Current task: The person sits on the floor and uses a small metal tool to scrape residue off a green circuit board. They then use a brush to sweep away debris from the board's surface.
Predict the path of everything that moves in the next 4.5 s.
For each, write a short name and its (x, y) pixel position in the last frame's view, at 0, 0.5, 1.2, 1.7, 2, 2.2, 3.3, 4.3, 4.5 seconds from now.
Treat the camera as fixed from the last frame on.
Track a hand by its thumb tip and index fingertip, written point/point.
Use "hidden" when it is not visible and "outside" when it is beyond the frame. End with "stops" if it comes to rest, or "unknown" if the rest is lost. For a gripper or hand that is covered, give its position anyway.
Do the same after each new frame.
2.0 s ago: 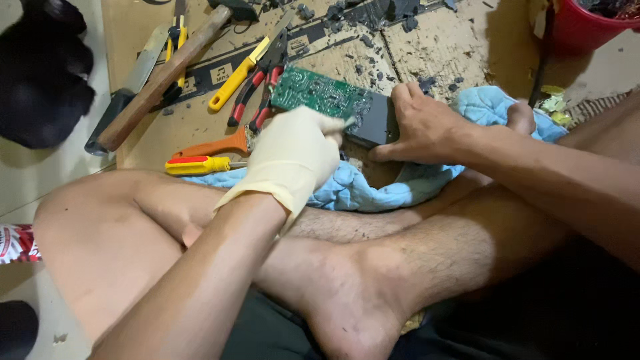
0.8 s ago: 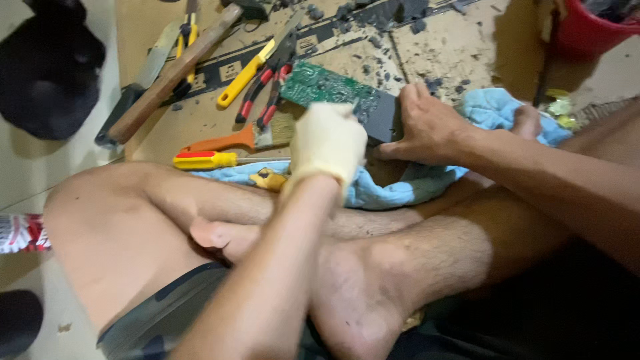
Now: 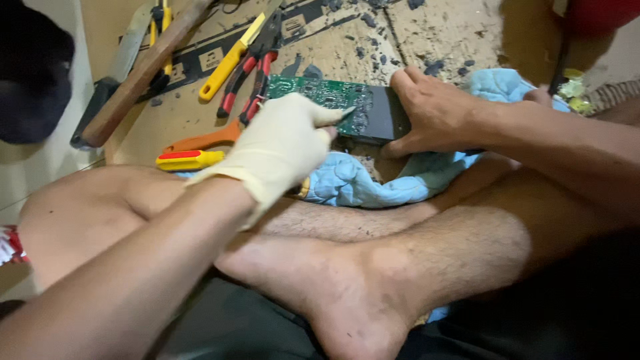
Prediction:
green circuit board with gray coating: (337, 105) (336, 102) (333, 101) (333, 92) (332, 91) (333, 93) (333, 93) (335, 112) (336, 111)
small metal scraping tool: (346, 113) (353, 112) (353, 119) (355, 106) (354, 113) (353, 116) (345, 123) (339, 128) (345, 130)
left hand: (329, 130)/(345, 116) (335, 133)/(354, 119) (340, 143)/(349, 120) (348, 129)/(356, 119) (347, 129)/(356, 125) (350, 136)/(356, 119) (331, 146)/(349, 128) (314, 141)/(330, 134) (320, 144)/(336, 135)
right hand: (388, 157)/(397, 100) (384, 155)/(397, 99) (382, 154)/(398, 95) (380, 141)/(398, 94) (380, 146)/(397, 96) (381, 146)/(396, 95) (380, 150)/(402, 97) (386, 158)/(386, 95) (386, 158)/(387, 95)

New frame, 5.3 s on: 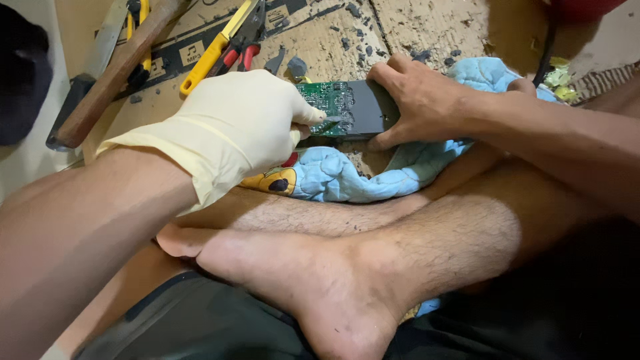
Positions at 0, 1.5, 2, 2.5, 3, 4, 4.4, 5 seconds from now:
green circuit board with gray coating: (326, 104) (317, 105) (314, 97) (317, 99) (323, 103) (312, 103) stops
left hand: (287, 128)/(321, 123) (321, 133)/(331, 134) (327, 133)/(339, 131) (307, 132)/(326, 123) (284, 117)/(305, 108) (335, 194)/(364, 197) (298, 151)/(314, 133) (285, 135)/(310, 122)
right hand: (371, 152)/(371, 87) (369, 146)/(371, 85) (364, 143)/(375, 80) (360, 139)/(368, 81) (363, 146)/(368, 82) stops

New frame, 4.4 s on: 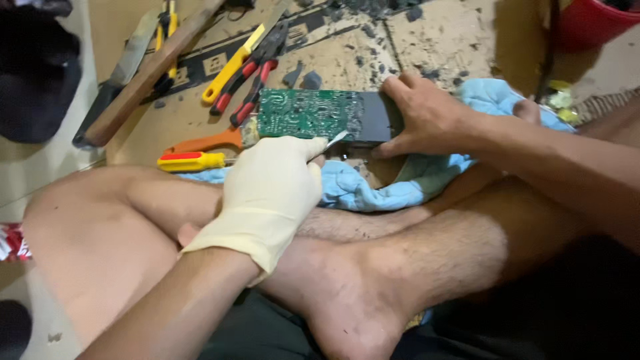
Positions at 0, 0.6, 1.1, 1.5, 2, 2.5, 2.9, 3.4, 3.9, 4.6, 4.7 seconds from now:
small metal scraping tool: (335, 140) (337, 129) (338, 136) (345, 134) (332, 132) (337, 129) (339, 128) (338, 130) (346, 130) (336, 130) (335, 130)
left hand: (314, 161)/(328, 145) (301, 146)/(325, 135) (302, 157)/(327, 147) (325, 152)/(342, 146) (304, 153)/(319, 143) (304, 142)/(330, 131) (302, 138)/(325, 137) (299, 139)/(323, 136) (333, 150)/(344, 135) (302, 157)/(332, 126) (299, 153)/(327, 125)

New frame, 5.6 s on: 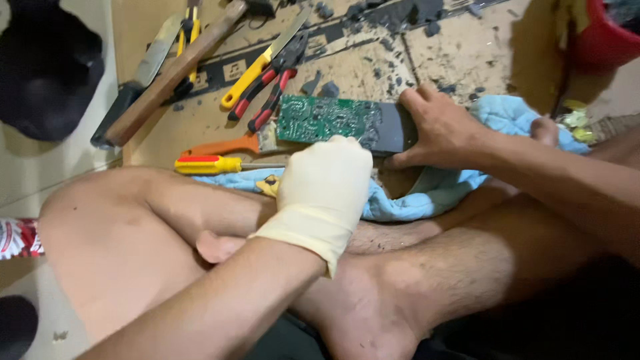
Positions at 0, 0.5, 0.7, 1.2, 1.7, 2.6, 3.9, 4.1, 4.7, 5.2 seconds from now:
green circuit board with gray coating: (342, 122) (343, 115) (342, 114) (350, 119) (348, 118) (348, 113) (354, 115) (354, 115) (358, 100) (357, 98)
small metal scraping tool: (360, 138) (354, 142) (345, 142) (345, 146) (367, 147) (386, 125) (373, 135) (386, 131) (395, 115) (395, 111)
left hand: (349, 161)/(347, 165) (348, 158)/(355, 154) (343, 157)/(346, 144) (344, 170)/(342, 148) (358, 172)/(366, 150) (382, 142)/(389, 140) (362, 173)/(364, 154) (373, 157)/(382, 136) (393, 142)/(398, 123) (390, 141)/(395, 118)
right hand: (392, 169)/(403, 112) (366, 150)/(404, 108) (353, 133)/(384, 101) (398, 111)/(395, 100) (383, 167)/(410, 110) (386, 160)/(410, 105) (437, 69)/(465, 75) (385, 148)/(425, 104) (385, 152)/(419, 115) (389, 143)/(421, 113)

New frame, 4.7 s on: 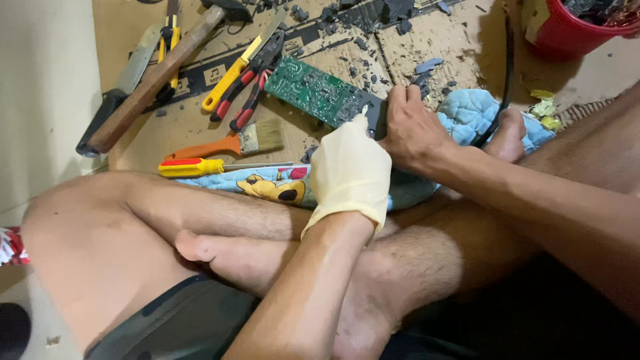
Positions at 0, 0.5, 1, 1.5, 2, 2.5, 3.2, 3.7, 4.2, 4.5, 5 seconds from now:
green circuit board with gray coating: (332, 98) (332, 97) (329, 94) (323, 102) (325, 121) (326, 120) (320, 130) (319, 123) (322, 118) (324, 106) (328, 101)
small metal scraping tool: (364, 111) (365, 107) (361, 105) (357, 103) (330, 137) (348, 138) (340, 131) (348, 128) (354, 128) (357, 121) (357, 116)
left hand: (362, 137)/(368, 118) (361, 136)/(366, 114) (360, 124)/(370, 112) (348, 135)/(364, 134) (325, 155)/(325, 137) (338, 161)/(346, 140) (298, 147)/(332, 128) (334, 151)/(348, 132) (352, 159)/(350, 137) (359, 149)/(356, 127) (354, 132)/(357, 117)
right hand: (361, 148)/(392, 110) (366, 139)/(395, 108) (380, 139)/(395, 113) (355, 160)/(395, 118) (369, 105)/(374, 115) (350, 163)/(387, 120) (365, 172)/(369, 117) (358, 170)/(373, 115) (353, 163)/(381, 122) (356, 158)/(387, 124) (372, 148)/(393, 123)

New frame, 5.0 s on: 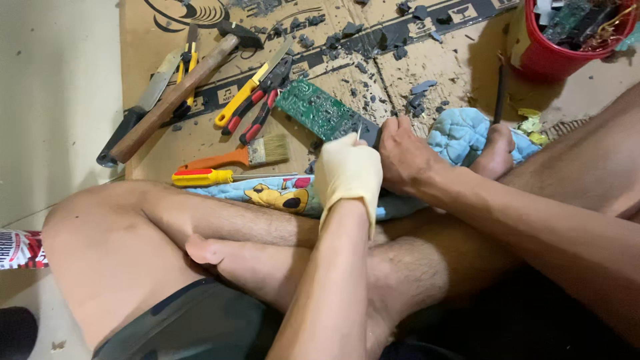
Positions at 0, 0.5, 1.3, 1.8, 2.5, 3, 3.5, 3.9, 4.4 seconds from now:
green circuit board with gray coating: (332, 118) (330, 117) (317, 108) (325, 148) (325, 139) (293, 119) (320, 132) stops
small metal scraping tool: (359, 131) (350, 129) (338, 129) (331, 128) (339, 128) (331, 135) (323, 143) (322, 146) (348, 160)
left hand: (356, 145)/(359, 132) (341, 152)/(347, 133) (349, 128)/(355, 131) (304, 138)/(319, 130) (330, 141)/(339, 138) (347, 117)/(350, 124) (317, 161)/(316, 142) (320, 163)/(315, 141) (333, 189)/(344, 171)
right hand: (373, 162)/(393, 139) (345, 170)/(384, 139) (348, 176)/(379, 138) (367, 182)/(368, 130) (367, 178)/(371, 131) (350, 175)/(372, 128) (342, 122)/(351, 121) (360, 107)/(368, 112) (363, 183)/(382, 122)

